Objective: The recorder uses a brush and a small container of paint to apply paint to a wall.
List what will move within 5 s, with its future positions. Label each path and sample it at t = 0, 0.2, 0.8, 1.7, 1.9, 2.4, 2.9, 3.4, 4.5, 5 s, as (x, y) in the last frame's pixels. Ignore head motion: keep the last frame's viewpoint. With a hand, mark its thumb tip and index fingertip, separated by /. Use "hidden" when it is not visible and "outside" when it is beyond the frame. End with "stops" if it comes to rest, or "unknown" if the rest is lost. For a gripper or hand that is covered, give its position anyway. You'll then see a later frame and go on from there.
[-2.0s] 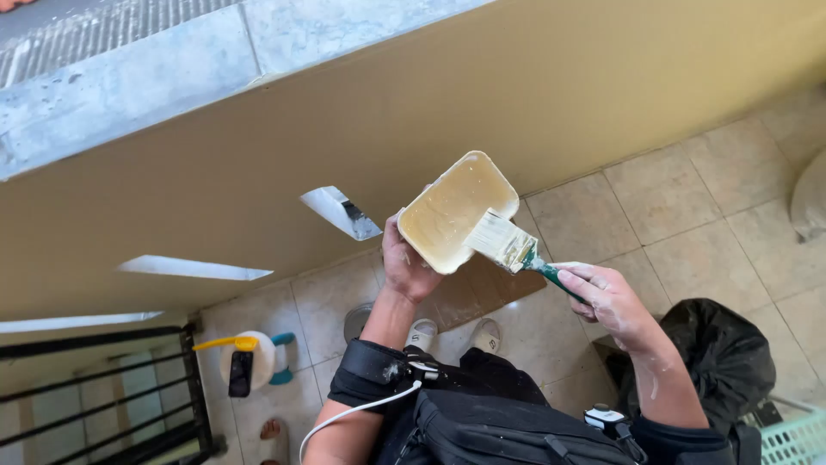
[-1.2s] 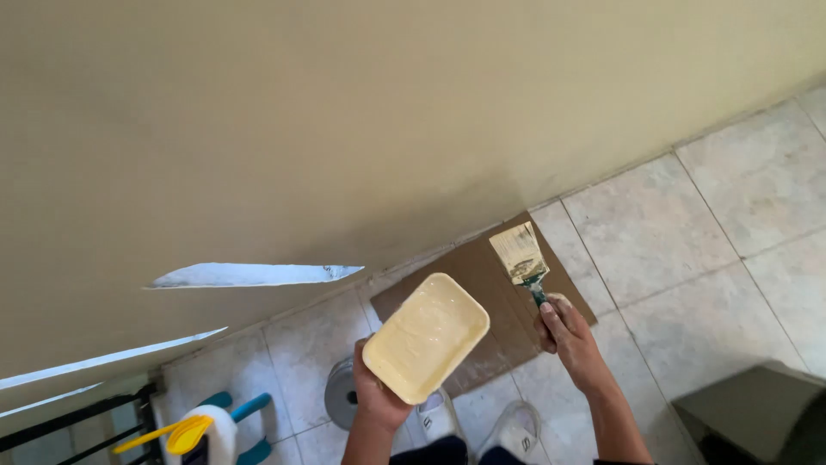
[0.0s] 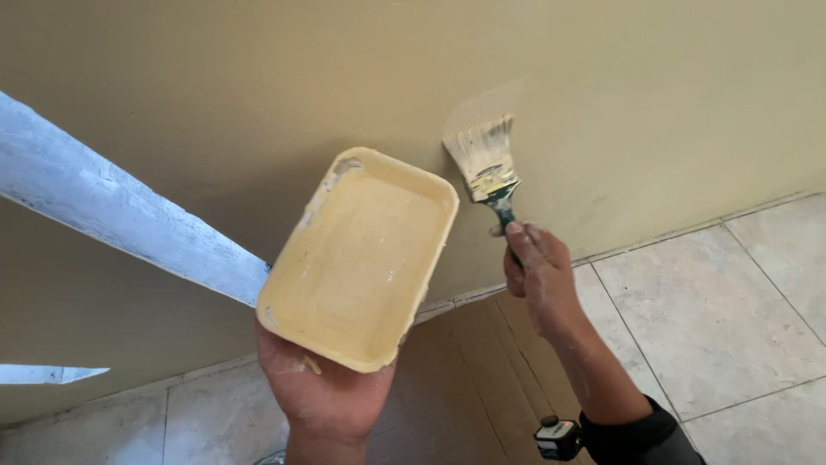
yellow rectangular paint container: (357, 258) (330, 251) (343, 242) (342, 225) (340, 209) (358, 210) (389, 227) (398, 214) (362, 199) (375, 216)
green-handled paintbrush: (496, 192) (478, 229) (481, 197) (513, 167) (499, 212) (497, 152) (552, 94) (485, 256) (516, 209) (607, 64)
left hand: (269, 293)/(322, 249) (238, 292)/(296, 242) (249, 276)/(296, 237) (245, 257)/(299, 216) (238, 246)/(293, 202) (257, 237)/(306, 195) (288, 257)/(341, 212) (299, 237)/(345, 203) (263, 223)/(315, 184) (284, 240)/(330, 203)
right hand: (515, 228)/(497, 236) (491, 255)/(475, 271) (500, 228)/(482, 240) (525, 198)/(504, 203) (507, 236)/(490, 255) (525, 180)/(507, 209) (578, 140)/(542, 148) (487, 238)/(478, 263) (539, 220)/(525, 237) (622, 108)/(625, 82)

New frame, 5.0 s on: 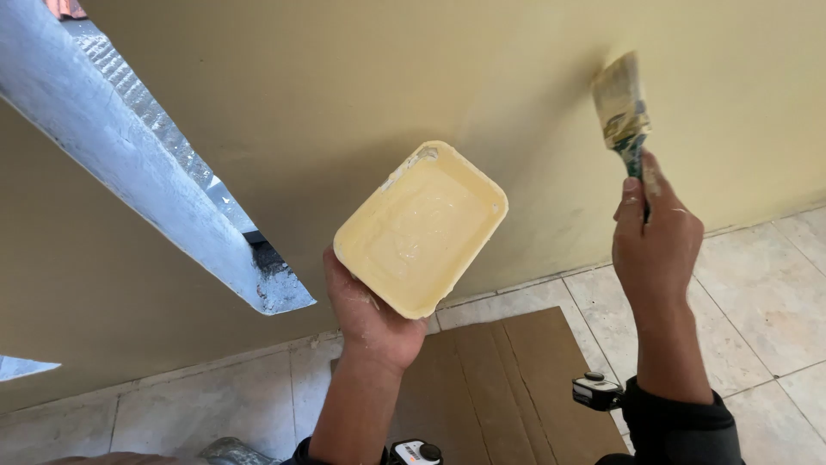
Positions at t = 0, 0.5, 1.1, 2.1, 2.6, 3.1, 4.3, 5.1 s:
yellow rectangular paint container: (421, 230) (416, 224) (441, 228) (417, 221) (437, 229) (433, 229) (325, 205) (384, 219)
green-handled paintbrush: (627, 137) (580, 163) (572, 228) (560, 212) (609, 178) (597, 145) (498, 231) (480, 281)
left hand: (339, 239)/(383, 214) (330, 237)/(378, 212) (360, 237)/(405, 215) (331, 230)/(379, 203) (354, 226)/(401, 206) (349, 230)/(397, 213) (219, 246)/(291, 190) (286, 237)/(342, 203)
right hand: (637, 173)/(639, 153) (606, 190)/(608, 178) (592, 241)/(593, 241) (577, 229)/(583, 228) (614, 210)/(621, 197) (604, 201)/(617, 158) (520, 261)/(517, 249) (501, 288)/(499, 277)

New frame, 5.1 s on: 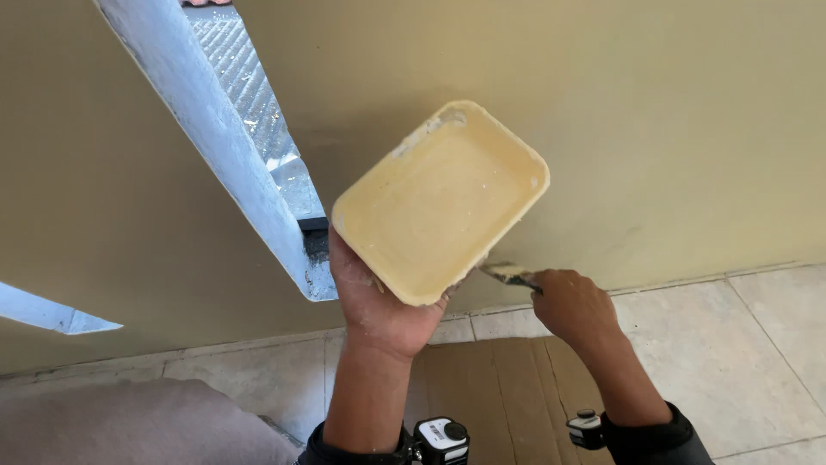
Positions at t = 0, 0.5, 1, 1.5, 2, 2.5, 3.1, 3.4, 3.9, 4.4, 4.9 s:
yellow rectangular paint container: (441, 203) (556, 250) (570, 270) (549, 259) (528, 233) (534, 227) (542, 230) (623, 244) (694, 285) (671, 267) (694, 316)
green-handled paintbrush: (521, 278) (784, 245) (643, 324) (653, 313) (659, 299) (755, 280) (772, 270) (806, 289) (433, 222) (458, 270) (466, 192)
left hand: (341, 213)/(400, 184) (475, 227)/(532, 222) (504, 237)/(545, 240) (471, 236)/(523, 232) (439, 239)/(497, 223) (443, 233)/(497, 218) (444, 239)/(504, 219) (493, 242)/(565, 226) (566, 244)/(662, 221) (542, 229)/(639, 201) (603, 259)/(684, 219)
right hand: (544, 287)/(541, 275) (687, 305)/(685, 274) (695, 354)/(683, 326) (694, 360)/(682, 322) (705, 347)/(692, 298) (793, 319)/(771, 308) (744, 276)/(731, 273) (765, 277)/(750, 266) (461, 271)/(446, 230) (486, 304)/(467, 268) (489, 260)/(476, 216)

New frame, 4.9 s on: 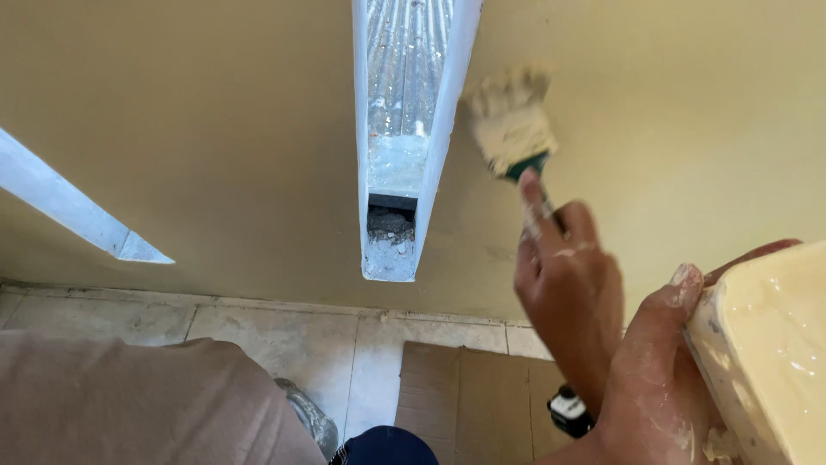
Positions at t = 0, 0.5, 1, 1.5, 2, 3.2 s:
yellow rectangular paint container: (781, 362) (764, 325) (748, 326) (732, 327) (735, 326) (738, 337)
green-handled paintbrush: (524, 161) (541, 198) (491, 255) (472, 278) (476, 275) (465, 296)
left hand: (690, 275)/(790, 249) (649, 257)/(744, 250) (647, 261)/(726, 260) (636, 267)/(726, 264) (650, 259)/(731, 262) (655, 270)/(731, 284)
right hand: (528, 243)/(528, 192) (546, 272)/(543, 228) (511, 294)/(507, 263) (491, 301)/(487, 272) (490, 307)/(486, 272) (471, 312)/(469, 323)

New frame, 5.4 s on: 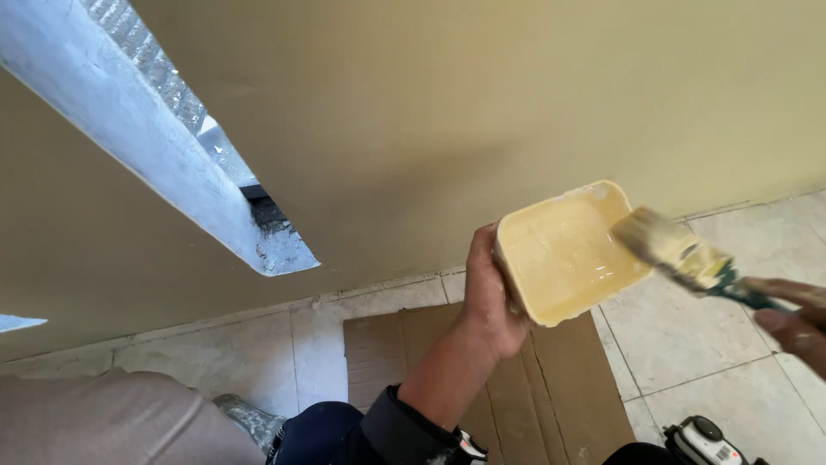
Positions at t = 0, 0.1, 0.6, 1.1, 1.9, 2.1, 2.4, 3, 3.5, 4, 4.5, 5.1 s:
yellow rectangular paint container: (572, 253) (573, 257) (568, 255) (526, 222) (501, 203) (491, 194) (482, 189) (468, 186) (461, 183) (472, 183) (475, 173) (484, 165)
green-handled paintbrush: hidden (668, 295) (632, 316) (662, 315) (654, 267) (644, 236) (638, 220) (633, 177) (596, 191) (605, 185) (578, 165) (612, 158)
left hand: (495, 223)/(549, 221) (499, 224)/(549, 226) (498, 223)/(542, 225) (438, 216)/(494, 209) (408, 202)/(465, 184) (405, 193)/(461, 173) (395, 186)/(452, 166) (384, 185)/(439, 166) (381, 181)/(435, 163) (387, 181)/(444, 163) (390, 172)/(447, 152) (393, 163)/(455, 140)

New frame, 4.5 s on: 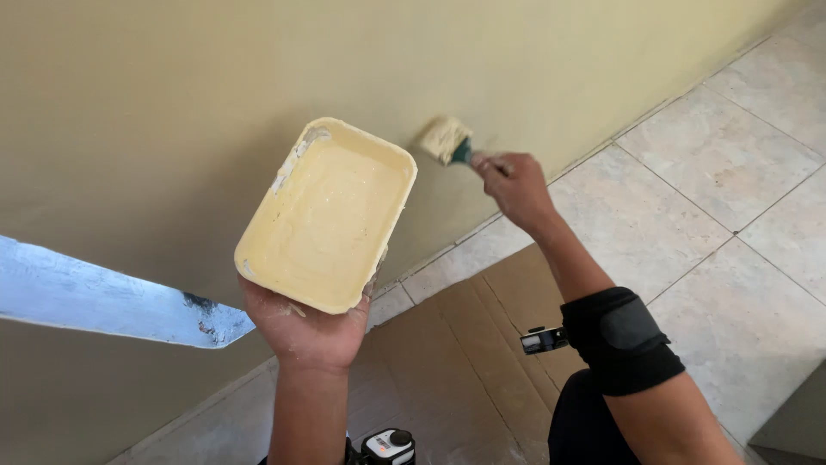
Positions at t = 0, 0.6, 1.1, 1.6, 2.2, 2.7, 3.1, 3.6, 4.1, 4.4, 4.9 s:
yellow rectangular paint container: (327, 214) (326, 206) (328, 203) (334, 205) (337, 202) (320, 202) (318, 201) (311, 212) (307, 221) (305, 232) (313, 233)
green-handled paintbrush: (460, 150) (475, 134) (499, 127) (477, 160) (494, 120) (443, 169) (434, 237) (437, 163) (488, 205) (489, 189) (498, 170)
left hand: (243, 251)/(291, 210) (237, 245)/(290, 198) (240, 244)/(284, 196) (245, 244)/(289, 199) (248, 238)/(292, 192) (235, 247)/(278, 194) (232, 244)/(274, 191) (225, 253)/(268, 199) (227, 255)/(273, 208) (229, 264)/(273, 221) (237, 258)/(286, 224)
right hand: (475, 166)/(477, 185) (482, 160)/(475, 180) (498, 155)/(494, 147) (488, 173)/(483, 179) (511, 147)/(506, 139) (454, 191)/(451, 201) (442, 240)/(443, 258) (451, 181)/(440, 200) (495, 214)/(504, 225) (497, 195)/(502, 205) (508, 179)/(507, 192)

